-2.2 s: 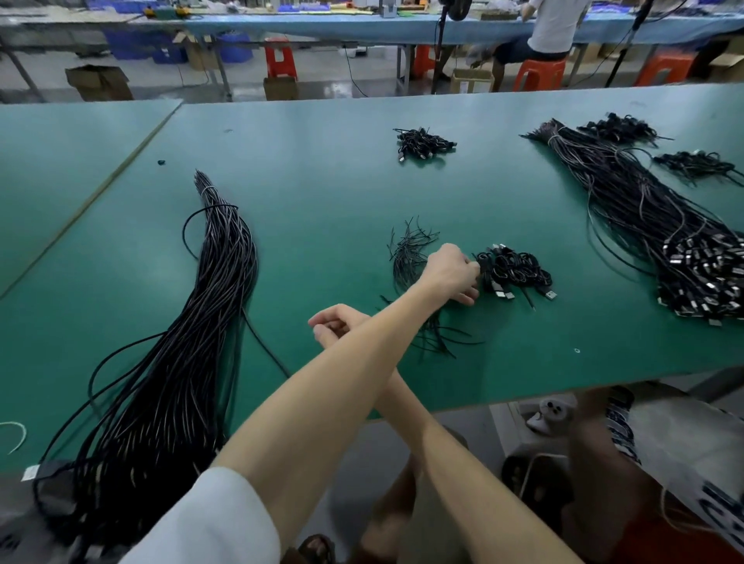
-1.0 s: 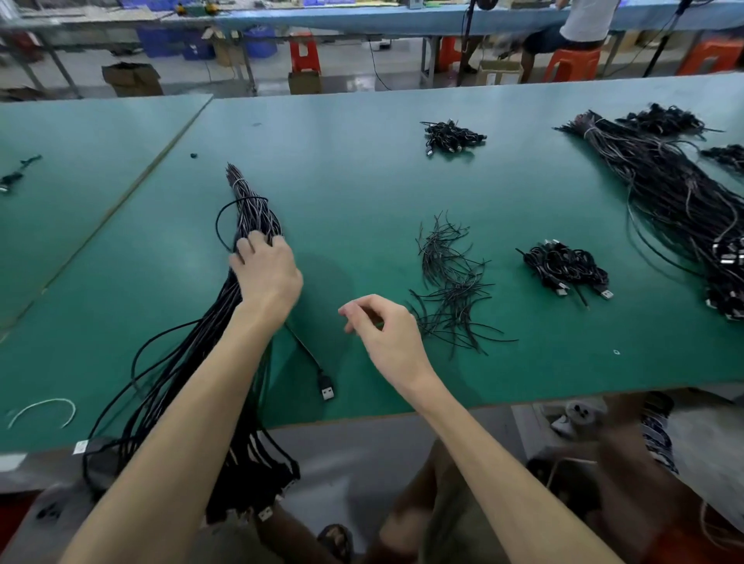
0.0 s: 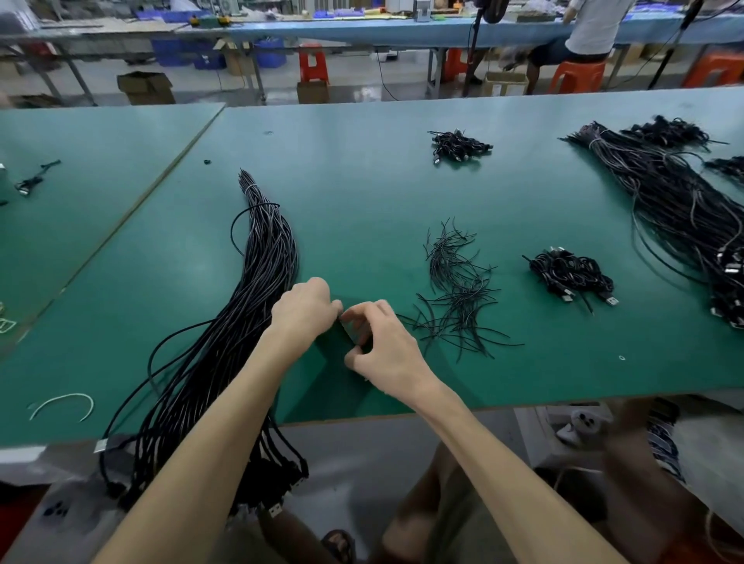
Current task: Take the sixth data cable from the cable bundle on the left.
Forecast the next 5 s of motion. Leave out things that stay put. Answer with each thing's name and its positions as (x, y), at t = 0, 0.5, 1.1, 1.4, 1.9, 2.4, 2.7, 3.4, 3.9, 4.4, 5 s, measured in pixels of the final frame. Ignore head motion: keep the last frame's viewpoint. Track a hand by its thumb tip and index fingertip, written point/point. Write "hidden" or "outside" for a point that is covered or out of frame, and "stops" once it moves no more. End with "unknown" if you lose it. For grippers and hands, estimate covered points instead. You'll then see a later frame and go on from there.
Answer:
long bundle of black cables: (238, 340) (238, 340) (246, 340) (244, 342) (235, 339) (241, 338) (244, 337) (259, 336) (240, 332) stops
black USB data cable: (346, 330) (357, 343) (369, 312) (359, 328) (387, 317) (371, 320) (379, 308) (329, 330) (348, 366) stops
black USB data cable: hidden hidden hidden hidden hidden hidden hidden (294, 266) (381, 301) (373, 272) (381, 282)
left hand: (334, 302)/(314, 311) (366, 354)/(352, 354) (299, 308)/(316, 280) (289, 305)/(306, 274) (284, 295)/(299, 265) (306, 285)/(318, 289) (314, 288)/(324, 288) (296, 265)/(287, 279) (385, 297)/(375, 314) (335, 241)/(338, 249) (384, 296)/(393, 317)
right hand: (351, 356)/(342, 323) (363, 296)/(348, 305) (377, 310)/(365, 307) (370, 317)/(354, 315) (393, 305)/(376, 300) (379, 320)/(363, 307) (380, 309)/(363, 308) (334, 329)/(328, 337) (392, 299)/(369, 313) (388, 291)/(362, 324) (383, 302)/(372, 327)

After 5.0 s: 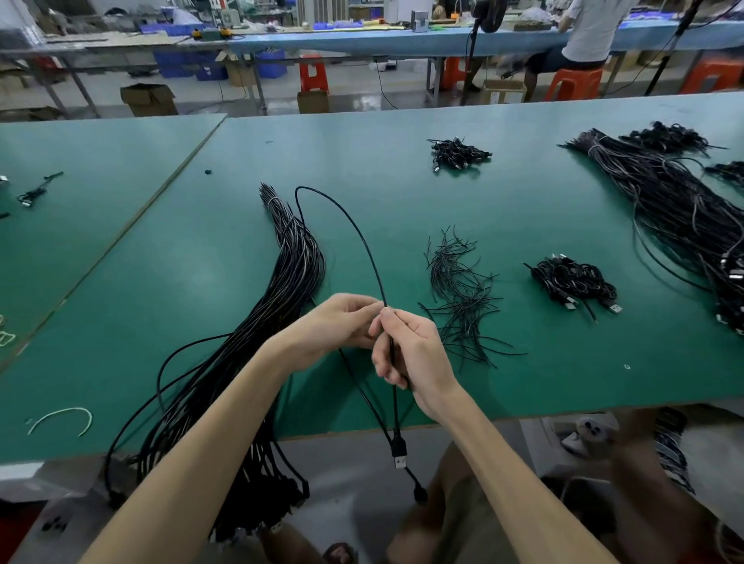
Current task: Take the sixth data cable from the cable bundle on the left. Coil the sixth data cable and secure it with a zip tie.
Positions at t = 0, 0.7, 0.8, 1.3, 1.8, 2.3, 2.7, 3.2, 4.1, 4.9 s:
black USB data cable: (381, 291) (427, 285) (431, 291) (397, 298) (391, 313) (343, 355) (335, 352) (343, 332) (348, 312) (342, 308)
left hand: (385, 305)/(394, 326) (351, 284)/(382, 312) (329, 267)/(372, 291) (318, 270)/(336, 272) (295, 265)/(302, 262) (308, 262)/(335, 264) (287, 256)/(314, 261) (287, 258)/(284, 282) (347, 296)/(369, 301) (334, 279)/(363, 279)
right hand: (384, 311)/(373, 336) (417, 301)/(400, 300) (419, 303)/(407, 297) (360, 327)/(357, 328) (394, 296)/(388, 327) (328, 360)/(334, 359) (334, 357)/(349, 365) (348, 330)/(347, 355) (350, 332)/(352, 339) (352, 326)/(355, 330)

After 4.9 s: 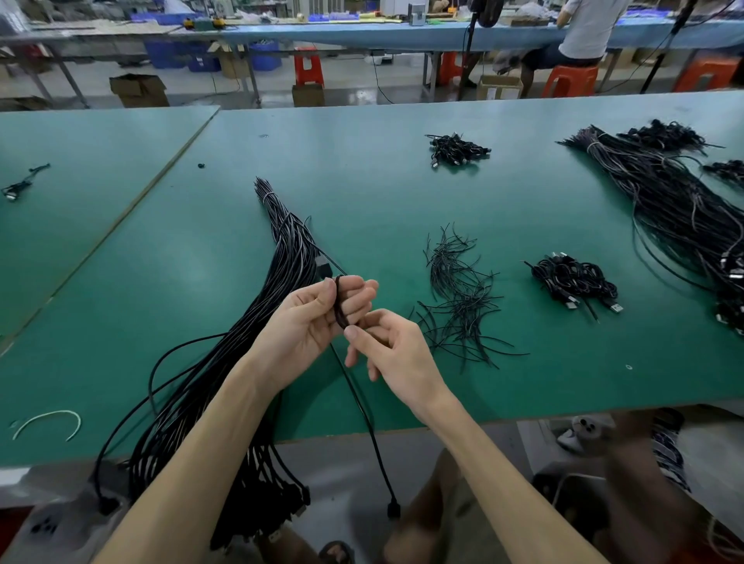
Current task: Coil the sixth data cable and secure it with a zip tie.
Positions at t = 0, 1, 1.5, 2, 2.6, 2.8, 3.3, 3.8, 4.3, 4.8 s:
black USB data cable: (341, 309) (322, 321) (351, 302) (318, 296) (352, 302) (351, 301) (350, 300) (356, 298) (351, 303) (321, 292)
left hand: (333, 279)/(362, 279) (305, 286)/(304, 303) (337, 304)/(349, 304) (294, 269)/(302, 287) (337, 317)/(345, 313) (331, 308)/(341, 308) (346, 305)/(362, 300) (353, 307)/(367, 306) (348, 294)/(365, 296) (298, 268)/(306, 282)
right hand: (351, 327)/(354, 332) (366, 316)/(364, 341) (367, 321)/(349, 316) (348, 333)/(342, 350) (375, 317)/(362, 312) (377, 316)/(366, 314) (368, 317)/(367, 323) (392, 308)/(382, 313) (360, 320)/(362, 330) (353, 322)/(351, 341)

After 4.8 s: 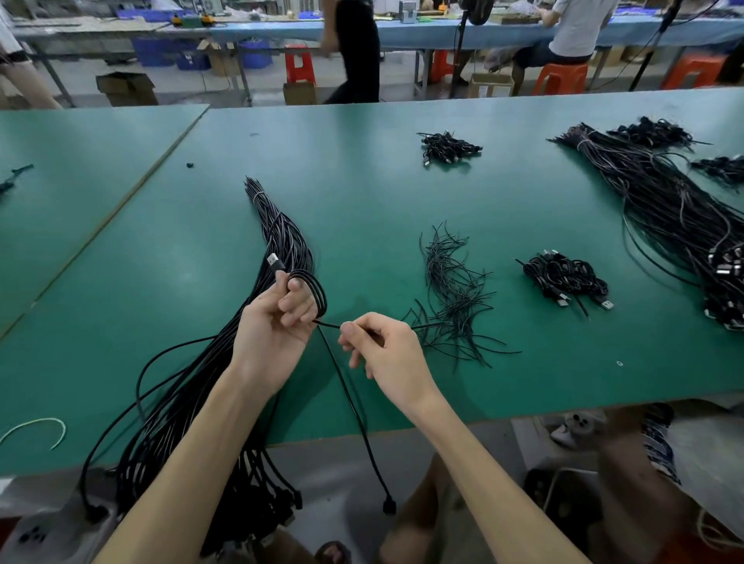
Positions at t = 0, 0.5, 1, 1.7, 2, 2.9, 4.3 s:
black USB data cable: (313, 294) (353, 318) (348, 309) (333, 296) (330, 296) (344, 304) (359, 326)
left hand: (289, 270)/(297, 285) (342, 327)/(345, 332) (333, 325)/(355, 310) (325, 284)/(343, 281) (322, 283)/(340, 279) (341, 304)/(358, 310) (369, 323)/(375, 324)
right hand: (345, 324)/(343, 344) (375, 318)/(366, 320) (369, 316)/(359, 322) (349, 321)/(336, 320) (348, 323)/(338, 326) (355, 323)/(350, 298) (368, 320)/(363, 305)

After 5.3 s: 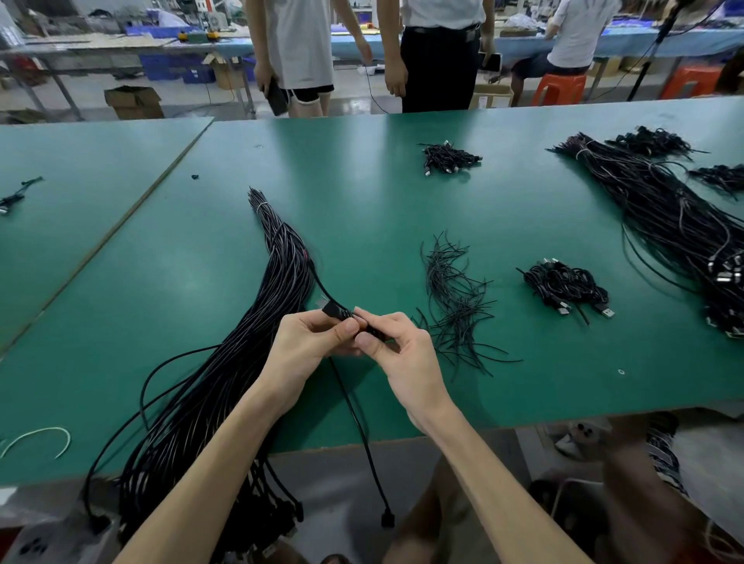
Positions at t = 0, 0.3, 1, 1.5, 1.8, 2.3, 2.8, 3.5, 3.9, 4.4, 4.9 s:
black USB data cable: (358, 324) (359, 323) (361, 328) (356, 330) (356, 328) (352, 325) (351, 326) (345, 314) (345, 316) (346, 310) (352, 322)
thin black zip tie: hidden hidden hidden hidden hidden hidden (417, 342) (361, 310) (363, 316) (372, 301) (383, 337)
left hand: (354, 322)/(360, 321) (359, 322)/(357, 316) (362, 322)/(371, 325) (355, 319)/(356, 327) (357, 323)/(358, 331) (353, 313)/(352, 321) (355, 313)/(352, 317) (347, 306)/(348, 309) (352, 313)/(356, 314) (347, 307)/(352, 303) (354, 311)/(358, 320)
right hand: (357, 338)/(356, 309) (360, 337)/(359, 306) (356, 339)/(368, 325) (347, 340)/(367, 341) (351, 339)/(368, 347) (358, 336)/(364, 318) (417, 337)/(426, 342) (365, 306)/(371, 313) (366, 315)/(371, 323) (372, 308)/(378, 314) (393, 331)/(395, 327)

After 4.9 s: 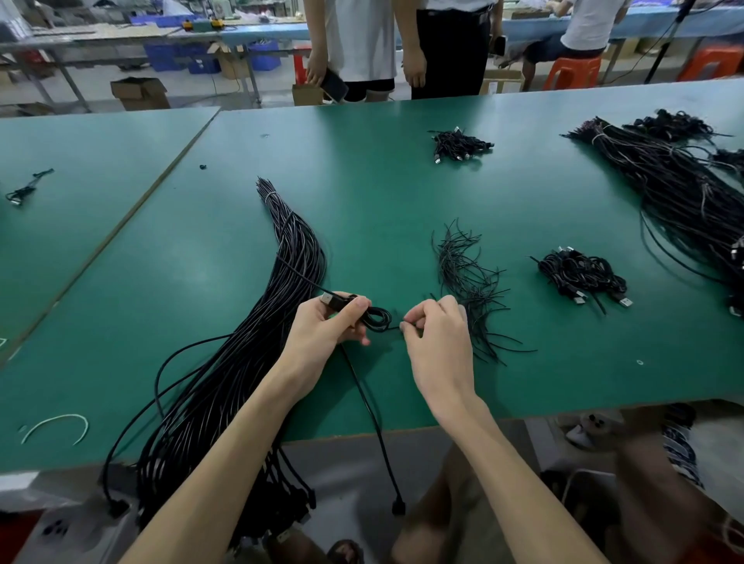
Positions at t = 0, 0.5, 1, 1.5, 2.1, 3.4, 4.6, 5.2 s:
black USB data cable: (365, 313) (367, 311) (373, 307) (378, 305) (365, 312) (371, 305) (351, 307) (357, 304)
thin black zip tie: (395, 328) hidden hidden hidden hidden hidden (385, 328) (376, 301)
left hand: (366, 301)/(371, 310) (376, 308)/(382, 310) (346, 278)/(374, 293) (305, 266)/(373, 276) (374, 312)/(373, 309) (381, 316)/(386, 303) (358, 299)/(365, 308) (371, 314)/(371, 308)
right hand: (405, 322)/(407, 318) (381, 314)/(373, 301) (387, 312)/(380, 304) (388, 310)/(385, 304) (378, 329)/(380, 311) (387, 321)/(374, 303) (398, 318)/(401, 321) (380, 316)/(384, 321)

